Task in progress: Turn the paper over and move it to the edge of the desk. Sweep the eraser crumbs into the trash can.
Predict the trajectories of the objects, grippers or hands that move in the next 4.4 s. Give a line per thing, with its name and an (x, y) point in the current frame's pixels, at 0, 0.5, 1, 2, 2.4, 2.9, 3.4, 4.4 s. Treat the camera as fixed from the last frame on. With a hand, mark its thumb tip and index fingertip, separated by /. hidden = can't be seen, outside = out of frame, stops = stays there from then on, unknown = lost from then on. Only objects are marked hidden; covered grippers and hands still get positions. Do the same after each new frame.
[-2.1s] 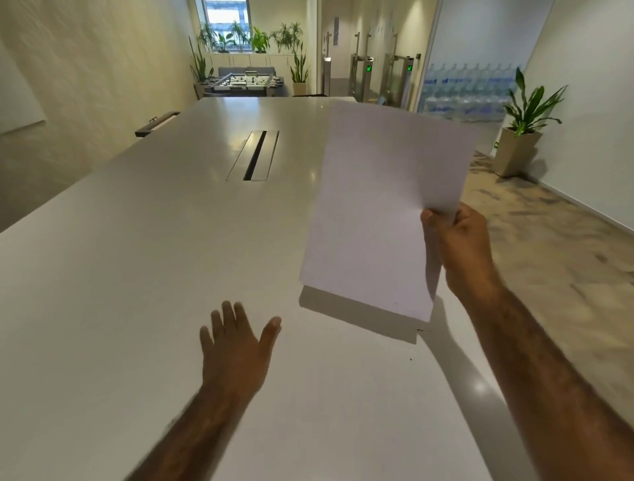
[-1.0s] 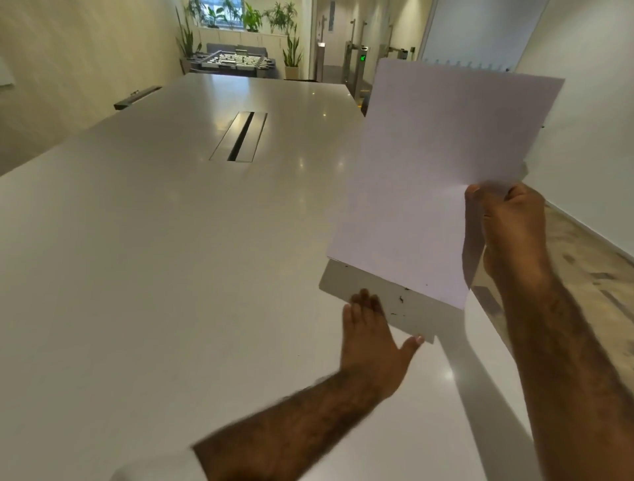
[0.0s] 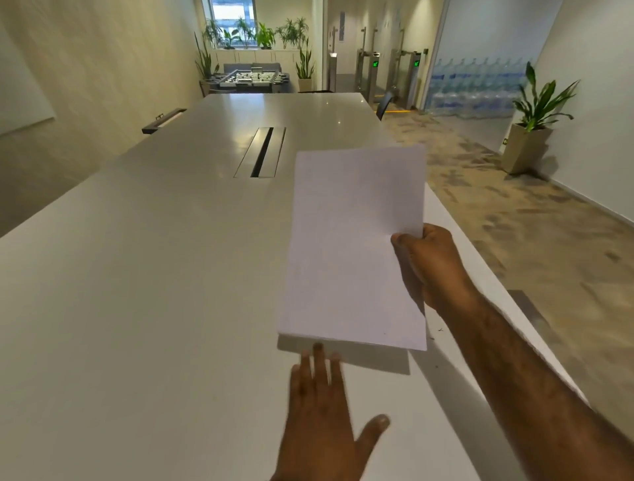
pale lavender sheet of paper: (357, 246) (272, 322) (271, 333) stops
dark eraser crumbs: (437, 334) (437, 334) (437, 334) (437, 334) (459, 303) (457, 301) (434, 298) (470, 351)
right hand: (395, 239)/(394, 230) (312, 306)/(305, 305) (337, 300)/(339, 295) (404, 399)/(418, 359) (471, 306)/(462, 277) (476, 290)/(472, 262) (455, 349)/(441, 306) (516, 372)/(507, 334)

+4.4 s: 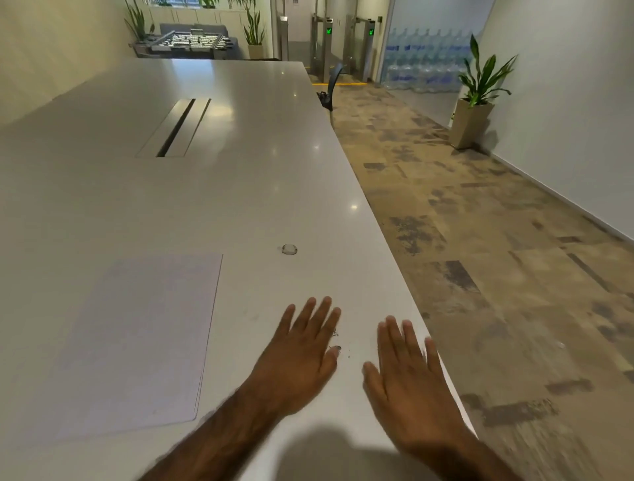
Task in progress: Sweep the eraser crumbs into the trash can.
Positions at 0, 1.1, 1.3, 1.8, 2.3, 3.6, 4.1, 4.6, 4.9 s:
dark eraser crumbs: (337, 340) (334, 337) (337, 336) (345, 332) (337, 329) (333, 345) (335, 338) (347, 330) (344, 334)
left hand: (335, 343)/(335, 303) (291, 387)/(276, 336) (296, 386)/(275, 335) (362, 357)/(339, 305) (316, 343)/(293, 301) (344, 374)/(327, 331) (309, 369)/(284, 316) (373, 365)/(341, 314) (328, 364)/(283, 324)
right hand: (372, 360)/(382, 318) (314, 415)/(312, 359) (330, 357)/(328, 311) (383, 358)/(391, 313) (340, 339)/(353, 301) (339, 379)/(350, 343) (341, 367)/(331, 328) (390, 357)/(384, 325) (397, 355)/(387, 346)

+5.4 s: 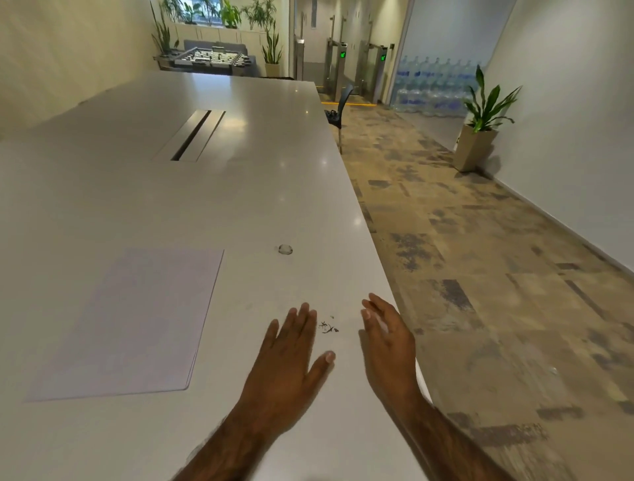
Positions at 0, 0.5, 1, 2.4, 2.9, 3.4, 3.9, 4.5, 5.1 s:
blue plastic trash can: hidden hidden hidden (342, 387) (342, 387) (337, 391) (353, 378) (446, 336) (463, 340)
left hand: (328, 351)/(309, 308) (296, 323)/(280, 291) (313, 335)/(289, 307) (429, 416)/(427, 422) (356, 408)/(359, 413) (319, 406)/(320, 411) (336, 401)/(331, 396) (422, 364)/(414, 358) (513, 367)/(476, 374)
right hand: (366, 311)/(367, 297) (367, 324)/(366, 311) (362, 330)/(376, 313) (459, 383)/(452, 374) (392, 352)/(392, 348) (349, 374)/(352, 372) (370, 368)/(367, 361) (462, 325)/(453, 315) (472, 338)/(454, 321)

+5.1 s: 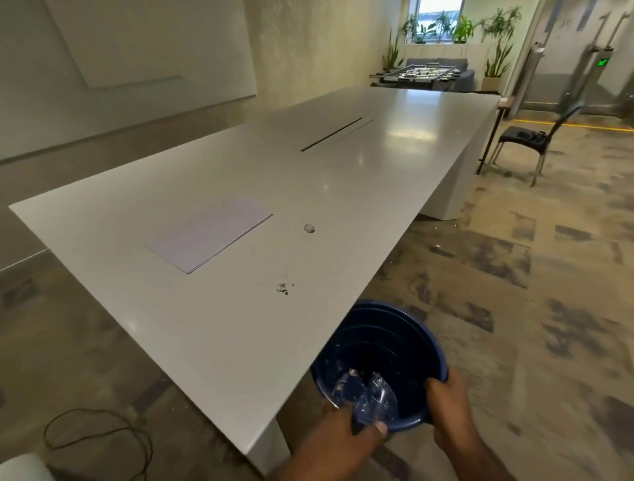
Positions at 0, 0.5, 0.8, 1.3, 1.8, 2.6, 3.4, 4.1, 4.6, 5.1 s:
dark eraser crumbs: (283, 289) (301, 300) (310, 307) (328, 319) hidden hidden hidden hidden hidden hidden
blue plastic trash can: (379, 367) (371, 365) (362, 368) (359, 371) (360, 368) (361, 371) (360, 370) (355, 368) stops
left hand: (378, 405)/(362, 399) (299, 269)/(271, 253) (349, 291)/(325, 269) (309, 286)/(281, 270) (327, 287)/(317, 265) (349, 315)/(351, 293) (353, 329)/(359, 303) (352, 336)/(356, 306) (320, 285)/(307, 260) (284, 314)/(270, 288)
right hand: (428, 393)/(422, 366) (417, 387)/(412, 362) (408, 389)/(402, 366) (403, 392)/(400, 367) (404, 386)/(403, 361) (402, 384)/(401, 359) (399, 380)/(400, 355) (393, 380)/(394, 358) (391, 380)/(395, 358) (387, 382)/(389, 359)

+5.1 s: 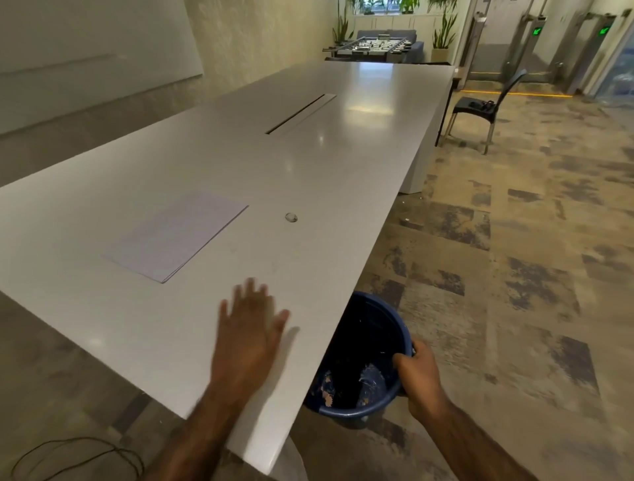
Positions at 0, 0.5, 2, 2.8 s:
blue plastic trash can: (359, 356) (359, 351) (358, 376) (355, 393)
left hand: (286, 317)/(263, 288) (401, 412)/(399, 378) (331, 373)/(333, 377) (330, 395)/(335, 400)
right hand: (396, 367)/(394, 343) (398, 373)/(393, 351) (383, 368)/(379, 366) (376, 384)/(375, 386)

